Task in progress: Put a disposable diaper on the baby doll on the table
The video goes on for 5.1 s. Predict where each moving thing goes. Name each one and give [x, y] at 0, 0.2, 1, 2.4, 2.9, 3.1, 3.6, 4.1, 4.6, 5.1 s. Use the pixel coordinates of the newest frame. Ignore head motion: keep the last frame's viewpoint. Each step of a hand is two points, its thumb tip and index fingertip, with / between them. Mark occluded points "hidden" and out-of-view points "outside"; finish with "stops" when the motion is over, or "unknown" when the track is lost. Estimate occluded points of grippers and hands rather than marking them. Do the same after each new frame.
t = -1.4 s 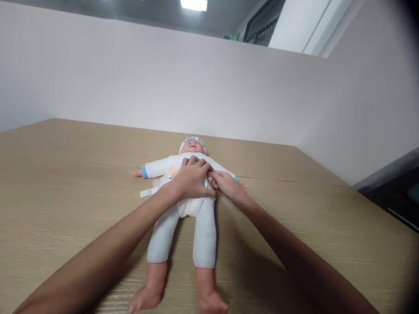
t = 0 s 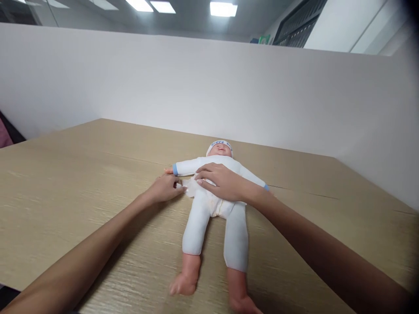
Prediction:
left hand: [189, 186]/[178, 188] [191, 170]/[181, 180] [209, 169]/[203, 173] [214, 213]/[205, 214] [212, 213]/[201, 208] [211, 212]/[198, 199] [216, 212]/[209, 209] [213, 199]/[211, 204] [216, 202]/[216, 204] [205, 206]/[197, 195]
right hand: [199, 180]/[195, 181] [197, 180]/[197, 182] [211, 167]/[215, 169] [224, 223]/[223, 222] [223, 220]/[230, 213] [228, 217]/[238, 209] [225, 216]/[225, 217] [226, 210]/[226, 217] [228, 208]/[223, 203] [238, 224]/[239, 214]

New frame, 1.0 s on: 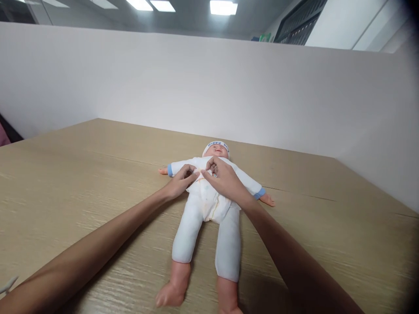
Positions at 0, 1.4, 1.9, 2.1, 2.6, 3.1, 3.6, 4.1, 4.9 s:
left hand: [202, 171]/[197, 175] [206, 217]/[197, 218] [204, 218]/[193, 212] [203, 216]/[190, 203] [208, 216]/[201, 212] [204, 203]/[204, 208] [208, 207]/[208, 208] [196, 210]/[190, 198] [183, 179]/[178, 169]
right hand: [205, 169]/[209, 170] [217, 227]/[216, 227] [215, 225]/[223, 217] [220, 222]/[232, 214] [218, 221]/[219, 221] [218, 214]/[219, 222] [220, 212]/[216, 207] [231, 230]/[233, 218] [247, 188]/[250, 176]

